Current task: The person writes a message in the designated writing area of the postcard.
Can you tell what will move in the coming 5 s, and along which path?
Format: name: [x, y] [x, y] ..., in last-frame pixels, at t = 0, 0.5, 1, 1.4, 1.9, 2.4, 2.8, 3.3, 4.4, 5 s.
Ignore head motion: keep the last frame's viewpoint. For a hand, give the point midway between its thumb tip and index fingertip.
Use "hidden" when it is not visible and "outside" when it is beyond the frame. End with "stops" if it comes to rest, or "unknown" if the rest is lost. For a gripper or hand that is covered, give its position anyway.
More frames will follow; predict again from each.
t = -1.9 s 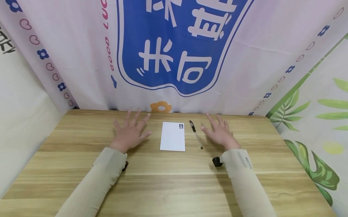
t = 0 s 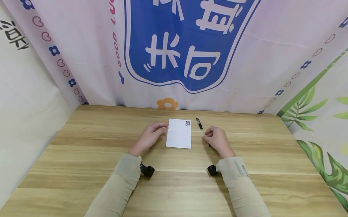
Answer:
clear pen with black grip: [204, 133] [203, 134] [199, 132] [194, 133] [187, 135] [186, 137] [187, 134] [188, 129] [196, 129] [197, 129]
pen cap with black clip: [198, 121] [195, 122] [190, 121] [183, 122] [174, 126] [173, 130] [173, 130] [173, 129] [180, 133] [182, 135]
left hand: [163, 126] [167, 131] [168, 131] [167, 130] [166, 128] [165, 128] [165, 127] [166, 128] [174, 134] [177, 137]
right hand: [200, 135] [200, 136] [197, 135] [192, 136] [188, 139] [186, 140] [186, 137] [189, 129] [184, 129] [183, 129]

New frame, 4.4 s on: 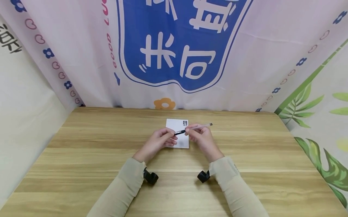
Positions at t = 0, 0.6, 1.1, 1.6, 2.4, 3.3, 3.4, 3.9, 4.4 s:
clear pen with black grip: [192, 128] [194, 128] [193, 129] [195, 130] [211, 124] [208, 126] [207, 126] [205, 127] [204, 127]
pen cap with black clip: [177, 133] [179, 135] [179, 136] [180, 137] [176, 136] [169, 132] [168, 131] [163, 130] [156, 129]
left hand: [171, 134] [174, 137] [175, 140] [174, 143] [170, 141] [164, 137] [163, 137] [159, 135] [152, 134]
right hand: [181, 129] [180, 129] [182, 130] [183, 131] [201, 124] [196, 125] [195, 126] [193, 126] [192, 127]

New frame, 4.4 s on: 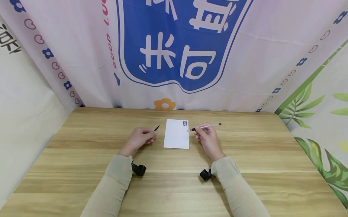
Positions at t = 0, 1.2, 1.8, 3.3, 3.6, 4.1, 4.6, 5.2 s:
clear pen with black grip: [204, 127] [202, 128] [203, 128] [202, 129] [200, 129] [200, 129] [200, 129] [196, 127]
pen cap with black clip: [156, 129] [142, 130] stops
left hand: [152, 135] [138, 134] [137, 136] [159, 133] [163, 136] [162, 138] [163, 140] [164, 140]
right hand: [192, 127] [190, 128] [191, 128] [189, 128] [188, 129] [188, 129] [188, 129] [182, 126]

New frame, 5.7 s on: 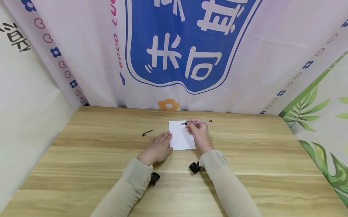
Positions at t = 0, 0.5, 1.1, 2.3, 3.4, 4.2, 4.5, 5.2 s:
clear pen with black grip: [196, 122] [189, 119] [187, 118] [184, 121] stops
right hand: [182, 122] [177, 119] [175, 118] [173, 121] stops

